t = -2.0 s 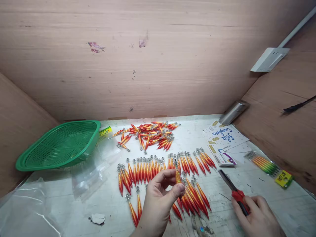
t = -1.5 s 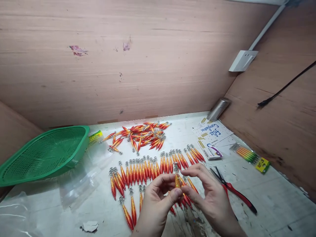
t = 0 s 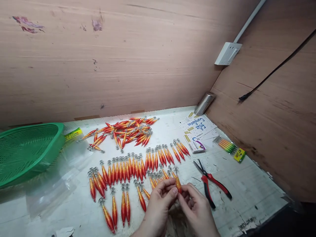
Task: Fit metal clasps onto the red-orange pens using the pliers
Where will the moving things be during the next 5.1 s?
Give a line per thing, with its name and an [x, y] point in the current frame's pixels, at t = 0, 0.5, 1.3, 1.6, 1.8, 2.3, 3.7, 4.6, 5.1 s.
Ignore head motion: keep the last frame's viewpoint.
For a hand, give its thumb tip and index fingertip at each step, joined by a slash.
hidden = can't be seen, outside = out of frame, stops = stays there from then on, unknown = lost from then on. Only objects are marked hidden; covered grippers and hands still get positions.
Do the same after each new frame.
red-orange pen: [178, 184] [185, 179] stops
red-orange pen: hidden hidden [121, 130] [132, 154] [139, 161] [138, 164] [138, 167] [101, 193] [95, 226]
red-orange pen: hidden hidden [149, 121] [158, 137] [152, 149] [149, 162] [149, 165] [193, 173] [190, 180]
left hand: [180, 189]/[175, 182] [133, 148]/[136, 145] [124, 127]/[125, 129] [133, 149]/[135, 147] [138, 157]/[140, 153] [142, 163]/[142, 160] [143, 167]/[140, 168] [105, 194]/[98, 193] [105, 186]/[102, 186]
right hand: [179, 190]/[177, 195] [171, 153]/[173, 156] [153, 120]/[154, 117] [156, 136]/[159, 138] [151, 158]/[155, 153] [148, 166]/[149, 162] [147, 171]/[149, 165] [190, 174]/[193, 175] [179, 161]/[180, 161]

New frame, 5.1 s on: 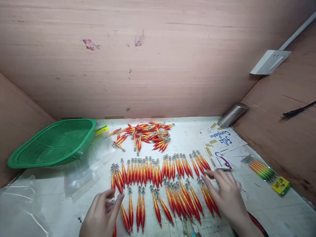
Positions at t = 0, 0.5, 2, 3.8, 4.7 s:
red-handled pliers: [253, 221] hidden hidden [248, 211] [224, 201]
left hand: [127, 184]/[123, 183] [144, 141]/[140, 139] [164, 188]/[168, 186] [164, 181]/[167, 181] [161, 185]/[168, 186]
right hand: [201, 176]/[201, 176] [162, 132]/[162, 129] [169, 191]/[168, 184] [241, 218]/[244, 222] [230, 203]/[235, 217]

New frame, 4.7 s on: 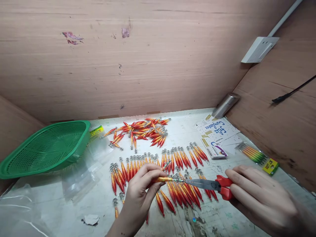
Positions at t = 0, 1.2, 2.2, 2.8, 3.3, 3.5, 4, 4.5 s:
red-handled pliers: [221, 186] [218, 186] [215, 187] [216, 186] [213, 182] [213, 182] [211, 180] [213, 179]
red-orange pen: [162, 179] [161, 180] [159, 180] [159, 182] [159, 180] [158, 180] [158, 179] [155, 178]
right hand: [227, 188]/[231, 200] [228, 187]/[230, 197] [225, 185]/[227, 198] [223, 185]/[226, 196] [221, 181]/[224, 191] [221, 180]/[222, 190] [218, 177]/[220, 188] [217, 183]/[222, 188]

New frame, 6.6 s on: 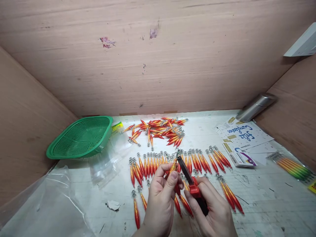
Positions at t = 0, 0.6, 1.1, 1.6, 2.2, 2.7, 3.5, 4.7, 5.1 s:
red-handled pliers: [193, 186] [193, 189] [197, 193] [211, 185] [306, 218] stops
red-orange pen: [173, 169] [172, 169] [178, 179] [175, 181] [193, 188] hidden hidden hidden hidden
red-orange pen: hidden hidden hidden hidden hidden hidden hidden [176, 161] [179, 168]
red-orange pen: hidden hidden hidden hidden hidden hidden hidden [199, 162] [194, 169]
left hand: [177, 172]/[174, 170] [175, 171]/[176, 170] [178, 172]/[179, 171] [176, 170]/[178, 174] [194, 178]/[192, 178] unknown
right hand: [189, 192]/[188, 197] [188, 194]/[188, 200] [190, 198]/[191, 206] [209, 190]/[203, 191] [250, 200]/[254, 207] [241, 195]/[239, 196] [169, 131]/[170, 128] [203, 169]/[198, 163] [199, 178]/[195, 171]

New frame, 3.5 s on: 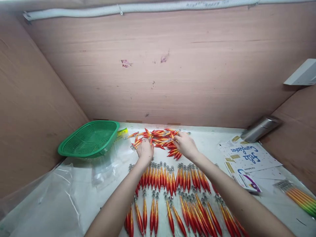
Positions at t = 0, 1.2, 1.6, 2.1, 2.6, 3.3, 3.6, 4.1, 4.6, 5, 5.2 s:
red-orange pen: hidden [174, 171] [176, 179] [177, 179] [174, 176] [119, 177] [123, 180] [124, 180] stops
red-orange pen: hidden [195, 176] [190, 183] [189, 185] [188, 182] [213, 180] [211, 181] hidden hidden hidden hidden
red-orange pen: hidden [153, 150] [153, 150] [153, 150] [153, 150] [153, 150] [153, 150] [148, 148] [143, 147] [153, 154] [161, 162]
red-orange pen: hidden hidden hidden hidden hidden hidden hidden hidden hidden [176, 138] [175, 156]
left hand: [153, 144]/[150, 142] [175, 177]/[173, 171] [174, 183]/[177, 178] [174, 181]/[178, 179] [174, 178]/[173, 174] [120, 177]/[120, 176] [123, 177]/[123, 178] [155, 144]/[151, 141] [147, 142]/[147, 142] [155, 157]/[155, 153] [163, 164]/[162, 159]
right hand: [171, 142]/[172, 139] [197, 183]/[194, 178] [193, 191]/[191, 184] [194, 191]/[187, 184] [192, 189]/[186, 186] [210, 180]/[210, 185] [211, 179]/[211, 182] [171, 141]/[172, 137] [156, 141]/[156, 137] [175, 139]/[177, 140] [176, 161]/[175, 159]

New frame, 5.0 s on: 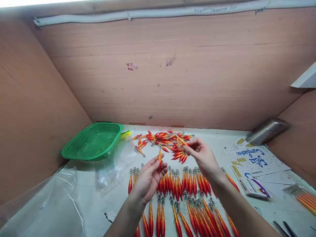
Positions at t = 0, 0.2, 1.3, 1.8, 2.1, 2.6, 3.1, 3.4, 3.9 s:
red-handled pliers: [285, 230] [285, 230] [285, 230] [243, 217] [224, 211] [199, 203] [195, 203] [195, 203] [192, 201]
red-orange pen: [160, 157] [170, 167] [169, 180] [171, 184] [170, 184] [168, 184] stops
red-orange pen: [183, 142] [183, 160] [178, 180] [182, 188] [181, 189] [180, 189] stops
left hand: [162, 160]/[162, 157] [171, 168]/[170, 163] [180, 178]/[176, 177] [185, 186]/[177, 185] [185, 185]/[176, 184] [186, 186]/[173, 187] [184, 185]/[173, 188] [184, 185]/[173, 187] [182, 181]/[176, 184]
right hand: [181, 142]/[183, 143] [185, 166]/[182, 163] [181, 189]/[183, 188] unknown

